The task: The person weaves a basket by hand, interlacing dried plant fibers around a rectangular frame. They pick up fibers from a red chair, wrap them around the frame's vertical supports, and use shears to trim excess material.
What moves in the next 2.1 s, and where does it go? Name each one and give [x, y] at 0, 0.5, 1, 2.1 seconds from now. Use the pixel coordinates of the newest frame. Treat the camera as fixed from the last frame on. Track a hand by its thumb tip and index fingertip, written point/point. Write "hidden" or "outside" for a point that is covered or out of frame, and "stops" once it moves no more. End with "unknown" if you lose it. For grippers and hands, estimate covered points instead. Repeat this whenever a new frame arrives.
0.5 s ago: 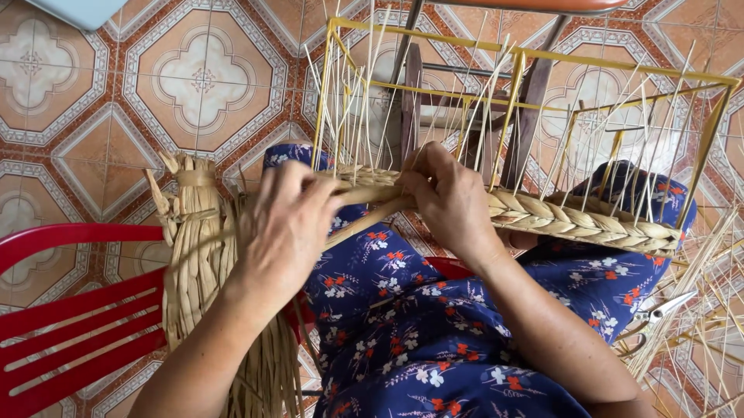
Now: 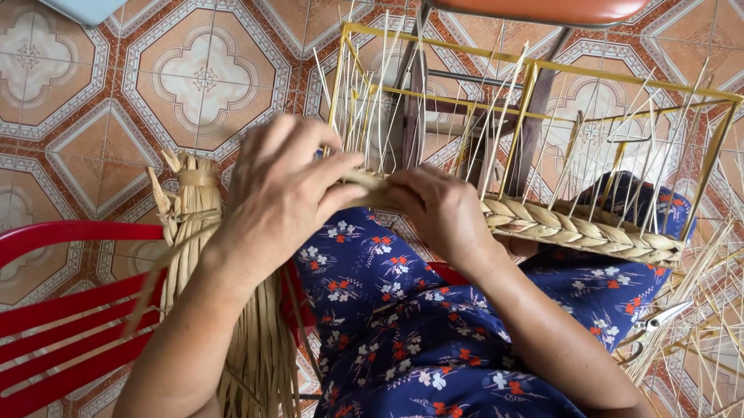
dried plant fiber strand: [355, 182] [414, 95] [335, 227] [261, 175]
dried plant fiber strand: [294, 248] [219, 273] [341, 188] [384, 88]
left hand: [366, 191]/[359, 171] [399, 165]/[401, 173] [321, 197]/[306, 190] [378, 146]/[377, 151]
right hand: [392, 189]/[395, 175] [418, 163]/[411, 162] [396, 175]/[397, 169] [402, 167]/[401, 163]

